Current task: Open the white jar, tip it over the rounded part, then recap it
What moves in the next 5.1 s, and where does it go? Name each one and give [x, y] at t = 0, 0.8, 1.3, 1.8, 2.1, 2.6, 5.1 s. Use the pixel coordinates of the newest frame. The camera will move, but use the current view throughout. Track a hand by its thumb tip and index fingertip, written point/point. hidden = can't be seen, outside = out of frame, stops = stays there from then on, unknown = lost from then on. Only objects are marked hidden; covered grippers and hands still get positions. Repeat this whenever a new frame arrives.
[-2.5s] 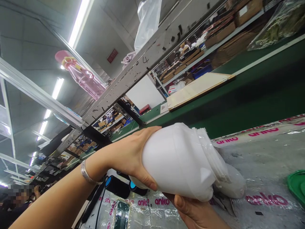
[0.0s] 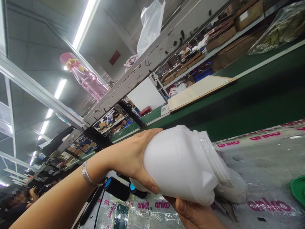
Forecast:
white plastic jar: [183, 164] [181, 164] [179, 163] [179, 164] [181, 164] [181, 166] [180, 171]
left hand: [154, 190]/[167, 132] [152, 192]/[165, 133] [149, 195]/[158, 133] [151, 197]/[157, 136] [152, 196]/[159, 137] [152, 197]/[161, 139] [150, 200]/[161, 142]
right hand: [176, 199]/[161, 171] [175, 197]/[161, 173] [172, 194]/[163, 170] [170, 193]/[167, 164] [170, 192]/[168, 165] [170, 194]/[172, 166] [170, 194]/[183, 167]

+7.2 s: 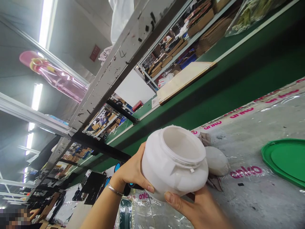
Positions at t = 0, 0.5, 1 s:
left hand: [152, 199]/[154, 140] [149, 193]/[151, 136] [148, 194]/[151, 137]

